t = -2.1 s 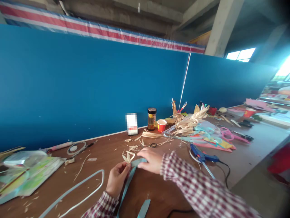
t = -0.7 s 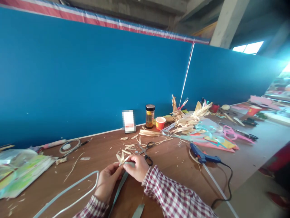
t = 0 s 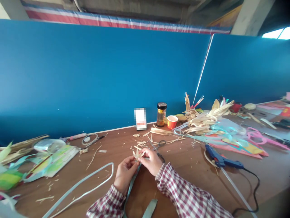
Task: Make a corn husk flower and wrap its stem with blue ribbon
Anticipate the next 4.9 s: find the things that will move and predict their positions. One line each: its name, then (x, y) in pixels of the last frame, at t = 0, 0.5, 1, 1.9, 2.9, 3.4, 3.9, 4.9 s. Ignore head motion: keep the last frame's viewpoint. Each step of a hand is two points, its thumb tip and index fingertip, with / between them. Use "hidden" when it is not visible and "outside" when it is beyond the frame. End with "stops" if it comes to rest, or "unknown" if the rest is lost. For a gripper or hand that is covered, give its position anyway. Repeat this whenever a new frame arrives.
right hand: (139, 159)/(138, 155) (140, 157)/(140, 150) stops

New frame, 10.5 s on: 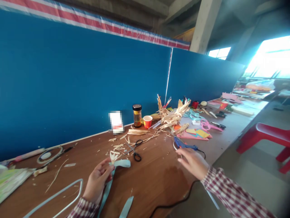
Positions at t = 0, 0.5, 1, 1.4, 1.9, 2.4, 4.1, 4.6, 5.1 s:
corn husk flower: (113, 157) (111, 157) (115, 157) (115, 156) (114, 155) (113, 156) (108, 162) stops
blue hot glue gun: (181, 145) (181, 145) (182, 143) (182, 141) (185, 134) (185, 147) (175, 148) (179, 136) (177, 140)
coiled wire ring: (177, 146) (177, 146) (178, 145) (174, 142) (174, 133) (179, 146) (169, 150) (176, 154) (174, 165)
left hand: (115, 166)/(111, 160) (115, 165)/(111, 162) (115, 166)/(112, 159) (115, 167)/(109, 158) (114, 166)/(108, 161) (113, 165)/(108, 160) (180, 164)/(181, 157) (178, 165)/(181, 159) (170, 174)/(171, 182)
right hand: (181, 159)/(177, 153) (193, 149)/(186, 144) (193, 147)/(186, 142) (190, 147)/(185, 142) (192, 141)/(188, 135) (199, 149)/(196, 145) (185, 152)/(183, 146) (187, 143)/(187, 138) (185, 147)/(186, 140)

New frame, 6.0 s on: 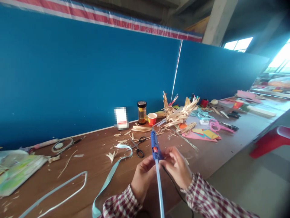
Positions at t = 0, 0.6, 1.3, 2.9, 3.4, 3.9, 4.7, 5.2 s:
blue hot glue gun: (155, 147) (148, 150) (143, 151) (144, 155) (144, 156) (144, 157) (144, 157) (146, 152)
coiled wire ring: (185, 162) (185, 162) (185, 159) (183, 147) (183, 148) (182, 149) (182, 153) (174, 154)
left hand: (161, 165)/(162, 156) (154, 166)/(153, 160) (149, 167)/(145, 160) (150, 170)/(146, 166) (150, 171)/(147, 166) (151, 172)/(147, 167) (151, 173)/(147, 168) (152, 166)/(151, 161)
right hand: (161, 160)/(166, 155) (155, 164)/(159, 164) (185, 162)/(178, 161) (190, 147)/(193, 151) unknown

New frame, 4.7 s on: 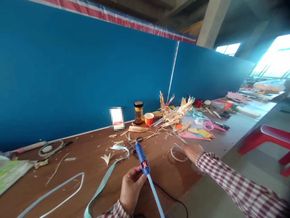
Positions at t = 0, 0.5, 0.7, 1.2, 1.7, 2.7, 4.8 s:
blue hot glue gun: (142, 159) (144, 154) (142, 150) (137, 152) (136, 154) (132, 155) (135, 156)
coiled wire ring: (179, 153) (173, 155) (170, 156) (163, 160) (157, 162) stops
left hand: (150, 175)/(145, 170) (150, 167)/(149, 162) (150, 164)/(150, 159) (147, 162)/(147, 161) (148, 162)/(144, 162) (146, 162)/(142, 163) (147, 165)/(144, 164)

